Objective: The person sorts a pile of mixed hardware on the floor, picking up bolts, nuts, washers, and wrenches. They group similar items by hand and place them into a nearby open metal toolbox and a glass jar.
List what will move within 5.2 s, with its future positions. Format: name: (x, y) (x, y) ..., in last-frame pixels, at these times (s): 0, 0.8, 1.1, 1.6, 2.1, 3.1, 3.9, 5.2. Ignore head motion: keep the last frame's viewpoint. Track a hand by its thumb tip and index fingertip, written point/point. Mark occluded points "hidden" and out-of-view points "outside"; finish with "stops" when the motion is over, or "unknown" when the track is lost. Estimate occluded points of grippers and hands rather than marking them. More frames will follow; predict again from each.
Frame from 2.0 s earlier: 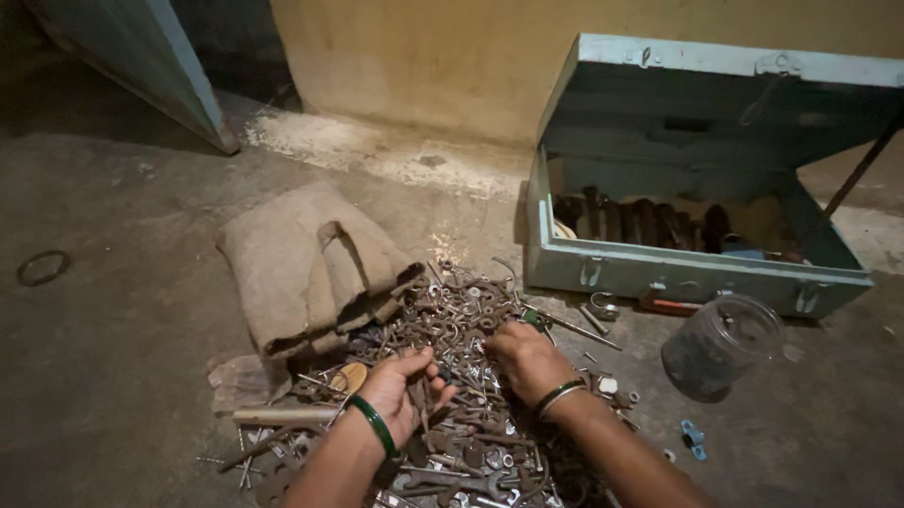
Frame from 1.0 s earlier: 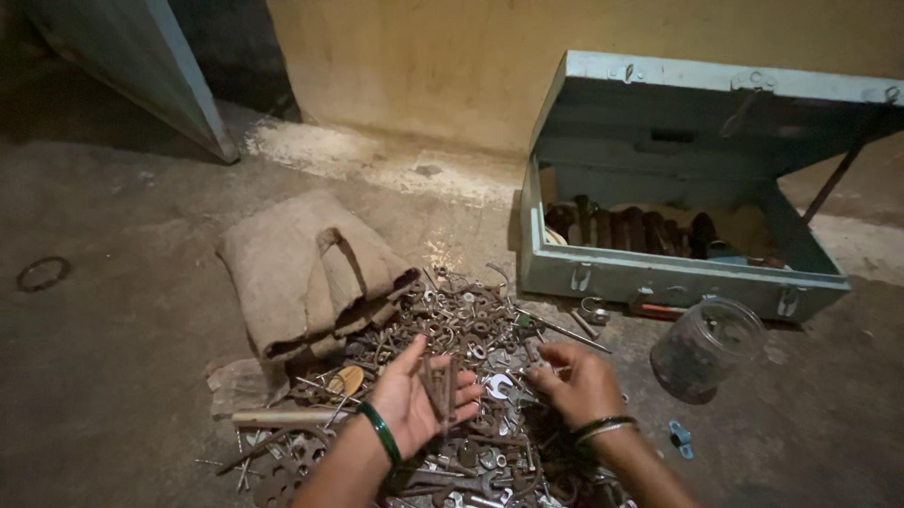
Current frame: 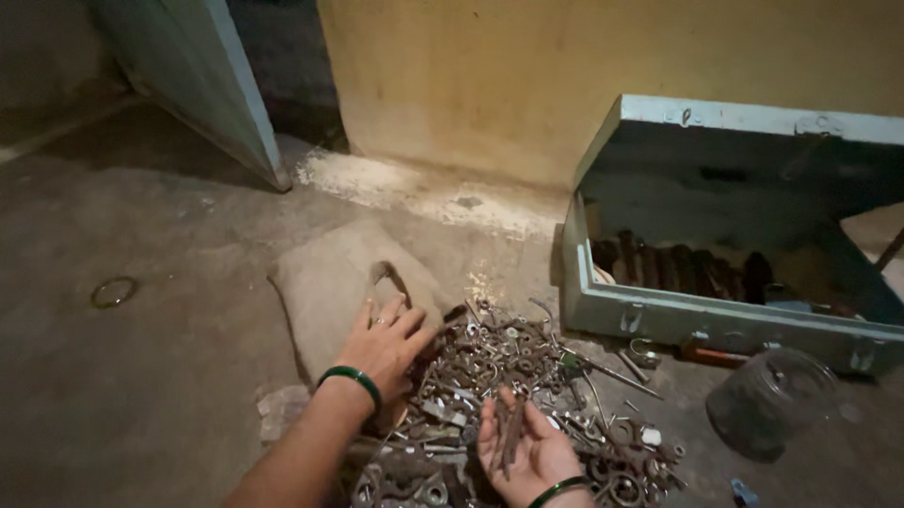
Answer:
burlap bag: (356, 299) (346, 298) (340, 284) (335, 287) (354, 308) stops
bunch of long rusty nails: (507, 432) (426, 396) hidden hidden hidden hidden hidden hidden
left hand: (413, 373)/(437, 322) (331, 288)/(318, 285) (334, 277)/(320, 277) (356, 329)/(348, 325) (392, 392)/(399, 379) (427, 444)/(430, 420) (445, 402)/(447, 404) (448, 422)/(449, 415)
right hand: (529, 404)/(503, 390) (448, 358)/(426, 353) (386, 296)/(371, 293) (399, 310)/(381, 305) (507, 402)/(503, 380) (451, 489)/(451, 466) (484, 392)/(476, 389) (495, 406)/(488, 403)

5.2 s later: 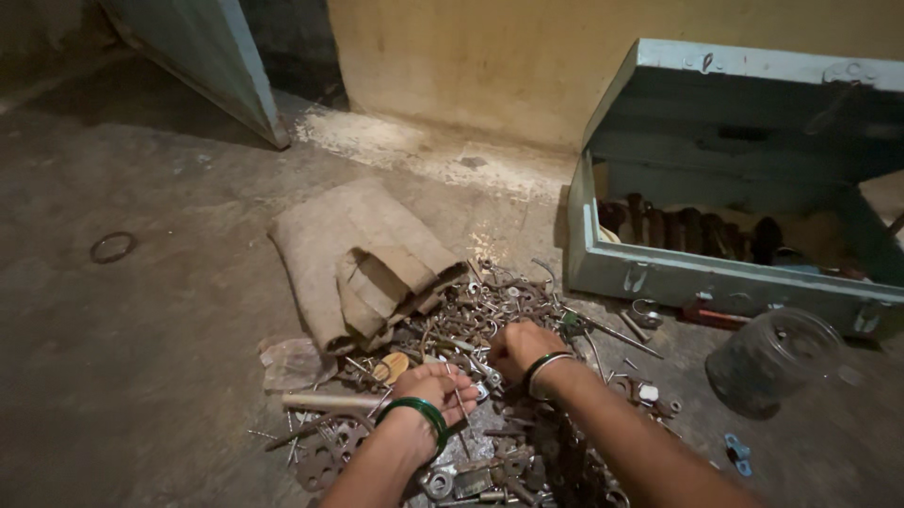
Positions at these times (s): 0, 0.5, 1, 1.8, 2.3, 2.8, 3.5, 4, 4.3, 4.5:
handful of silver screws and nails: (458, 394) (466, 399) (476, 404) (476, 389) (464, 392) (487, 390) (445, 376) (447, 369) (457, 372) (458, 374)
left hand: (455, 378)/(456, 372) (460, 367)/(463, 365) (476, 369)/(482, 374) (466, 351)/(489, 365) (456, 348)/(469, 366) (474, 348)/(504, 352) (437, 338)/(456, 346) (437, 333)/(456, 339) (449, 336)/(467, 343) (450, 336)/(469, 343)
right hand: (502, 364)/(495, 361) (514, 369)/(512, 362) (522, 340)/(527, 347) (545, 352)/(536, 347) (529, 368)/(527, 360) (516, 349)/(518, 352) (521, 367)/(527, 361) (552, 350)/(556, 339) (547, 348)/(536, 339) (530, 366)/(524, 357)

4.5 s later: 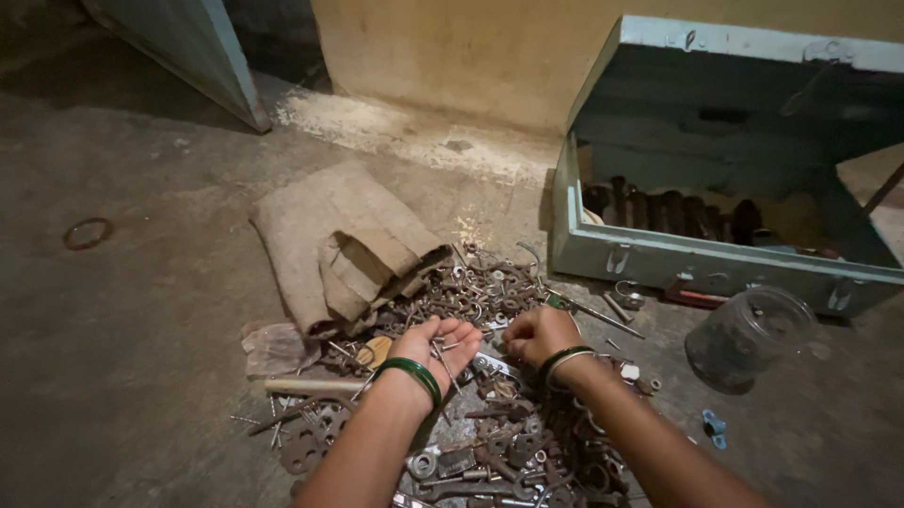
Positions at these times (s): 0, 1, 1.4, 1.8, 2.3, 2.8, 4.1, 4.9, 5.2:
handful of silver screws and nails: (442, 356) (462, 344) (431, 349) (425, 350) (417, 356) (421, 355) (419, 358) (425, 360) (429, 361)
left hand: (434, 318)/(453, 326) (454, 318)/(468, 317) (416, 313)/(433, 319) (414, 317)/(429, 324) (407, 322)/(424, 328) (410, 321)/(429, 327) (410, 323)/(428, 329) (414, 325)/(433, 333) (415, 323)/(440, 332)
right hand: (513, 347)/(508, 338) (468, 333)/(457, 327) (512, 344)/(503, 342) (494, 338)/(486, 334) (471, 337)/(471, 329) (479, 324)/(479, 319) (483, 331)/(497, 329) (490, 337)/(499, 329) (489, 329)/(498, 325)

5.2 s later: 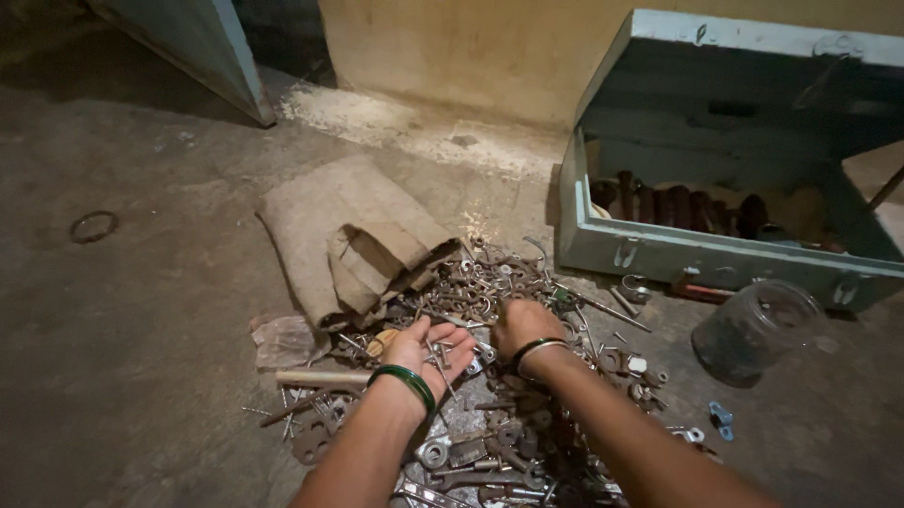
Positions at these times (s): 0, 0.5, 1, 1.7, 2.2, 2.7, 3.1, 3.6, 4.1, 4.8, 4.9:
handful of silver screws and nails: (438, 356) (501, 336) hidden hidden hidden hidden hidden hidden hidden hidden hidden
left hand: (424, 317)/(449, 327) (478, 301)/(504, 306) (622, 302)/(641, 308) (684, 288)/(708, 290) (799, 241)/(812, 228) (811, 290)/(803, 263) (758, 327)/(774, 283) (695, 364)/(707, 310) (601, 411)/(616, 382) (603, 451)/(599, 420) (602, 455)/(605, 426)
right hand: (498, 324)/(507, 320) (556, 306)/(553, 307) (600, 323)/(583, 316) (804, 281)/(797, 264) (808, 274)/(818, 241) (822, 283)/(833, 271) (783, 307)/(782, 301) (727, 354)/(727, 344) (662, 435)/(652, 420) (709, 434)/(712, 426) (732, 428)/(736, 416)

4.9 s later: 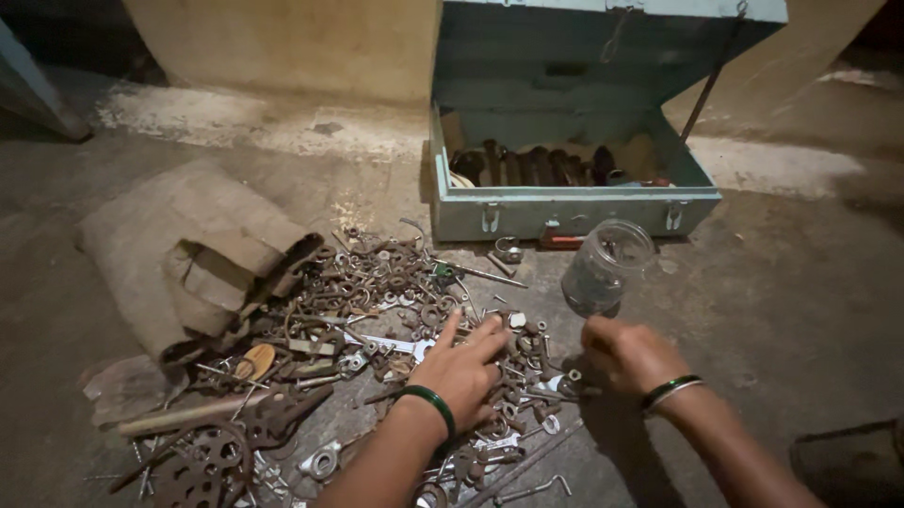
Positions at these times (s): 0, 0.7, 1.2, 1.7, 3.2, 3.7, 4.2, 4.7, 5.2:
long thin silver nail: hidden (529, 329) (473, 337) (419, 343) (366, 365) (374, 374) (393, 373) (409, 365) (411, 366)
left hand: (486, 412)/(487, 384) (508, 342)/(502, 334) (452, 310)/(455, 321) (410, 327)/(412, 328) (360, 347)/(363, 322) (376, 350)/(372, 348) (394, 346)/(387, 360) (347, 322)/(327, 307) (346, 331)/(315, 296)
right hand: (592, 355)/(594, 345) (554, 354)/(550, 347) (500, 373)/(503, 365) (475, 432)/(460, 422) (393, 435)/(390, 424) (389, 387)/(386, 394) (405, 395)/(408, 392) (424, 387)/(432, 383) (425, 391)/(432, 388)

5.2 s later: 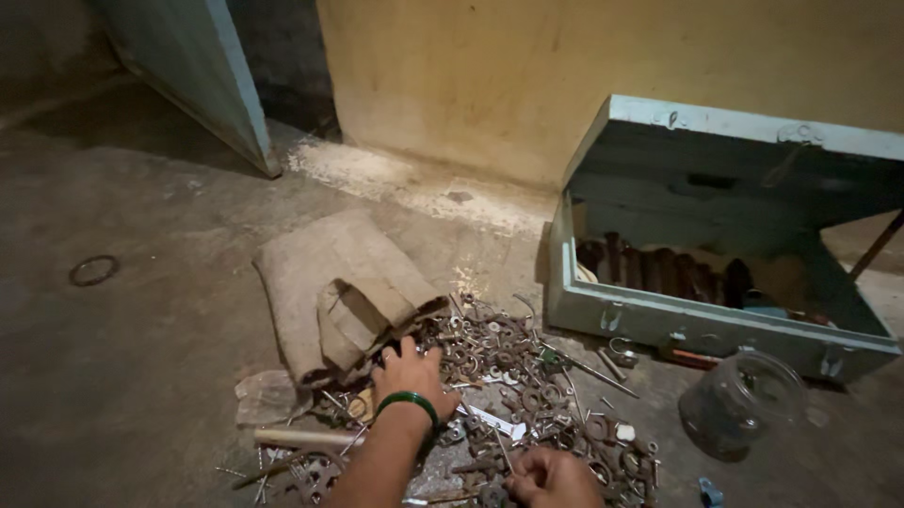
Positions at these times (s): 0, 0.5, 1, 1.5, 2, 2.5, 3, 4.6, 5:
burlap bag: (347, 296) (347, 296) (347, 296) (327, 284) (334, 287) (334, 287) (324, 278) (303, 265) (303, 265)
left hand: (457, 401)/(434, 357) (485, 421)/(461, 362) (422, 356)/(420, 334) (362, 349)/(371, 353) (392, 390)/(413, 372) (398, 421)/(418, 404) (346, 352)/(368, 333) (443, 344)/(417, 325) (475, 393)/(464, 360)

